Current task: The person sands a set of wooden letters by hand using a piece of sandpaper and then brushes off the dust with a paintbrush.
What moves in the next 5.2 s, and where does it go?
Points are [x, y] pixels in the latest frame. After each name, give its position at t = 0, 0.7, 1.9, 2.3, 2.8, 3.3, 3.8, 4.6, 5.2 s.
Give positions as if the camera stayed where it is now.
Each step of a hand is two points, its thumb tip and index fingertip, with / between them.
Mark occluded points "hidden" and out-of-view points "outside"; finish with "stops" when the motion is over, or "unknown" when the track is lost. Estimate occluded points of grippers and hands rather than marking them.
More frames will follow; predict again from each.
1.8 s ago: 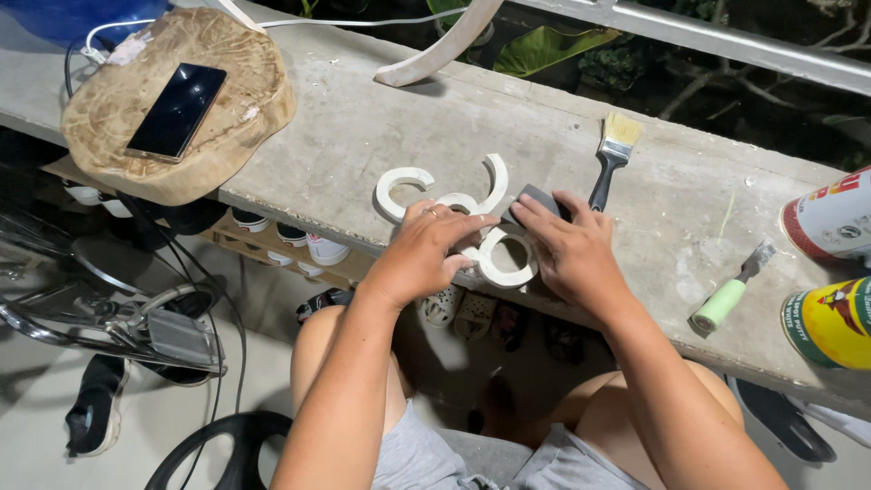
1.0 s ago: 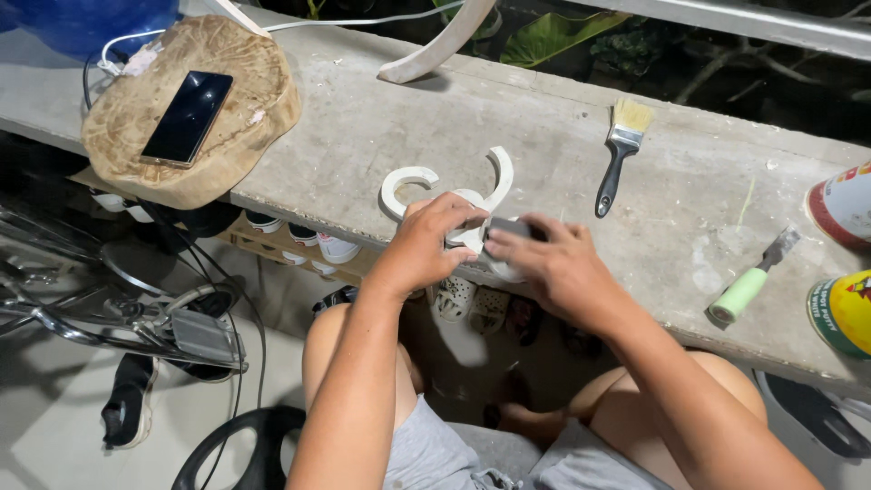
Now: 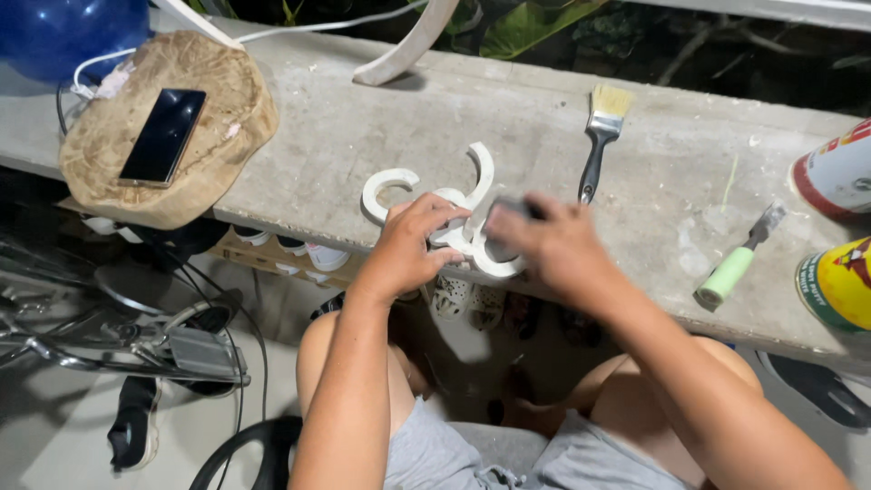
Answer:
folded dark gray sandpaper: [509, 220] [501, 227] [510, 253] [499, 244] [483, 230] [495, 249] [500, 245] [498, 239] [505, 255]
left hand: [465, 262]/[470, 213] [464, 261]/[471, 211] [463, 255]/[466, 211] [464, 252]/[465, 209] [459, 251]/[463, 208] [460, 252]/[463, 207] [461, 252]/[464, 195] stops
right hand: [522, 244]/[489, 228] [514, 263]/[482, 236] [516, 282]/[491, 259] [500, 275]/[480, 251] [478, 253]/[463, 231] [486, 277]/[473, 252] [489, 274]/[476, 248] [486, 261]/[474, 240] [493, 283]/[481, 261]

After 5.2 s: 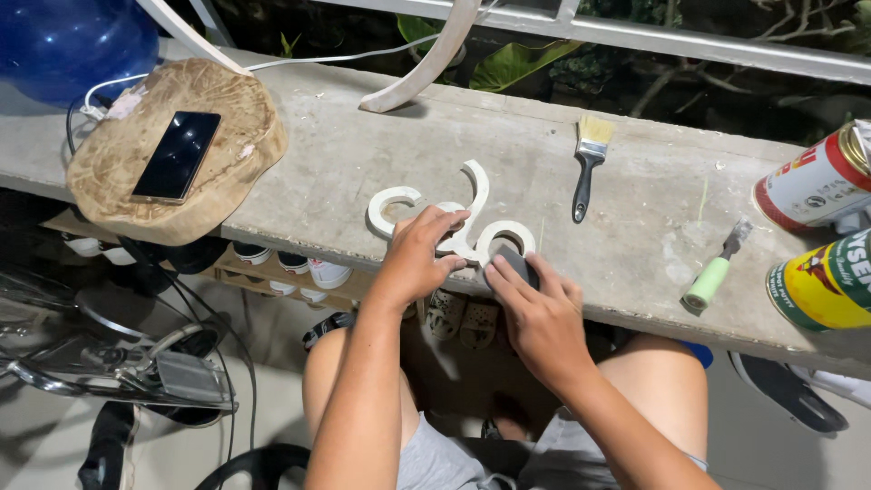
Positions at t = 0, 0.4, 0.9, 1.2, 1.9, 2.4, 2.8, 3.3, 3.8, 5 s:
folded dark gray sandpaper: [510, 267] [513, 269] [505, 266] [506, 257] [503, 240] [515, 223] [521, 219] [524, 220] [508, 229] [495, 245]
right hand: [500, 294]/[488, 273] [508, 297]/[492, 277] [498, 293]/[484, 272] [496, 279]/[484, 259] [495, 265]/[483, 245] [506, 244]/[495, 225] [514, 238]/[504, 219] [517, 245]/[506, 221] [504, 260]/[489, 235] [494, 270]/[474, 256]

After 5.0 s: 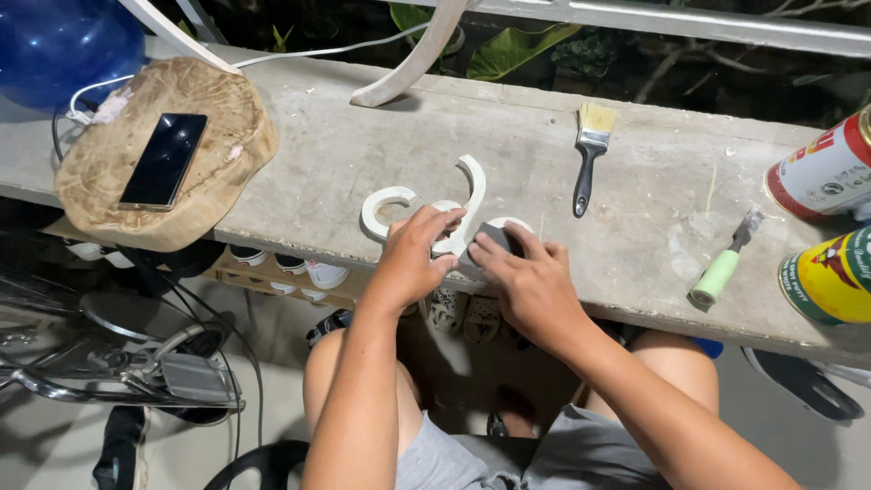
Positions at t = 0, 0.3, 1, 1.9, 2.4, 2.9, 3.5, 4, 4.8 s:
folded dark gray sandpaper: [493, 242] [492, 245] [516, 216] [511, 221] [504, 228] [503, 225] [506, 222] [503, 226] [537, 238]
right hand: [492, 269]/[471, 254] [492, 275]/[471, 258] [508, 239]/[495, 219] [509, 247]/[492, 229] [505, 256]/[489, 238] [504, 251]/[482, 232] [510, 254]/[490, 233] [506, 255]/[485, 242] [539, 262]/[518, 244]

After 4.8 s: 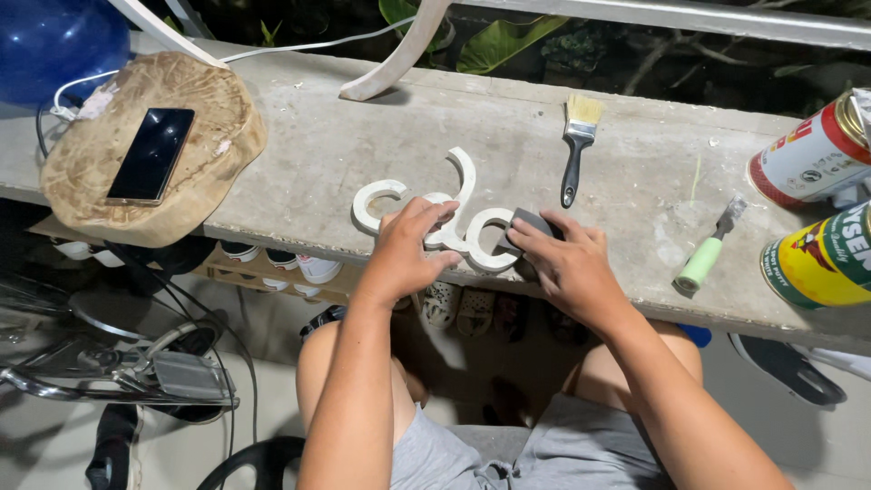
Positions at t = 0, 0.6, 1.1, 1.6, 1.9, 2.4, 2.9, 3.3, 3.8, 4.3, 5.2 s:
folded dark gray sandpaper: [527, 229] [513, 206] [518, 212] [531, 227] [516, 210] [523, 213] [588, 228] [587, 220] [580, 227] stops
left hand: [462, 263]/[458, 206] [481, 270]/[470, 228] [481, 268]/[469, 226] [480, 267]/[469, 227] [478, 267]/[469, 229] [479, 268]/[470, 228] [507, 257]/[486, 223] [537, 258]/[491, 204] [530, 251]/[504, 210] [533, 264]/[548, 259] [525, 253]/[535, 246]
right hand: [529, 252]/[508, 235] [512, 230]/[497, 213] [515, 238]/[496, 219] [535, 254]/[516, 234] [515, 237]/[498, 215] [519, 241]/[501, 219] [599, 239]/[585, 216] [597, 232]/[586, 213] [588, 239]/[579, 219] stops

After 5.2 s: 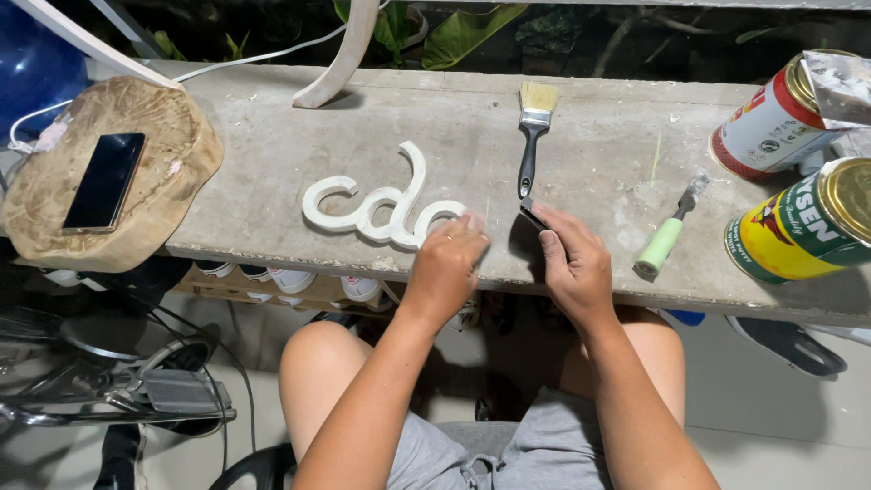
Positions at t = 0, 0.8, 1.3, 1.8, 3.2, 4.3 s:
white wooden cursive letters: [389, 212] [392, 208] [398, 198] [392, 198] [408, 195] [407, 197]
left hand: [483, 248]/[493, 240] [478, 241]/[459, 207] [475, 249]/[492, 238] [475, 256]/[485, 238] [471, 221]/[464, 214] [479, 223]/[458, 213]

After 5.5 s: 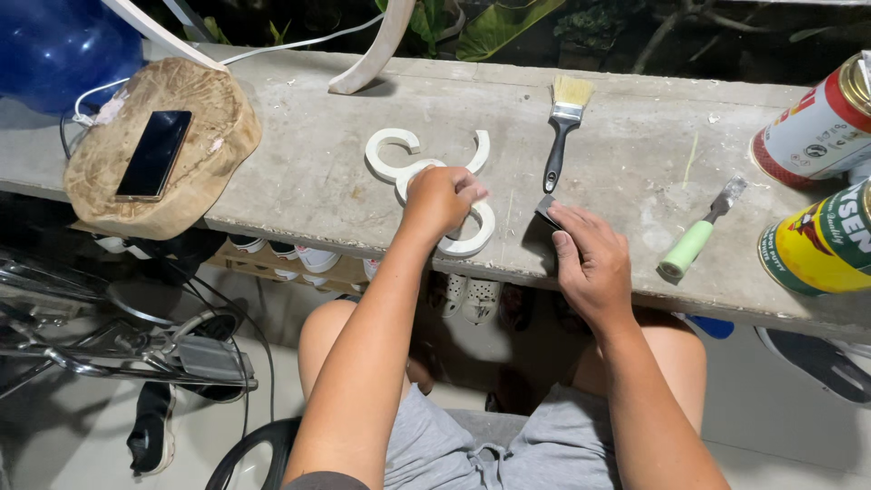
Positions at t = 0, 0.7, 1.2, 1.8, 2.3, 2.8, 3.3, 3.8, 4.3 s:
folded dark gray sandpaper: [548, 212] [550, 212] [549, 213] [548, 212] [548, 213] [549, 212] [549, 212] [572, 202] [560, 207]
left hand: [481, 192]/[478, 194] [471, 190]/[478, 178] [461, 183]/[463, 173] [489, 208]/[484, 196] [484, 218]/[482, 200] [475, 220]/[481, 201] [473, 215]/[477, 192] [511, 173]/[523, 168] [532, 179]/[541, 165]
right hand: [558, 231]/[549, 212] [558, 231]/[549, 212] [556, 230]/[548, 212] [557, 231]/[547, 212] [556, 232]/[547, 212] [556, 232]/[547, 214] [556, 233]/[549, 214] [591, 206]/[573, 194] [577, 209]/[564, 200]

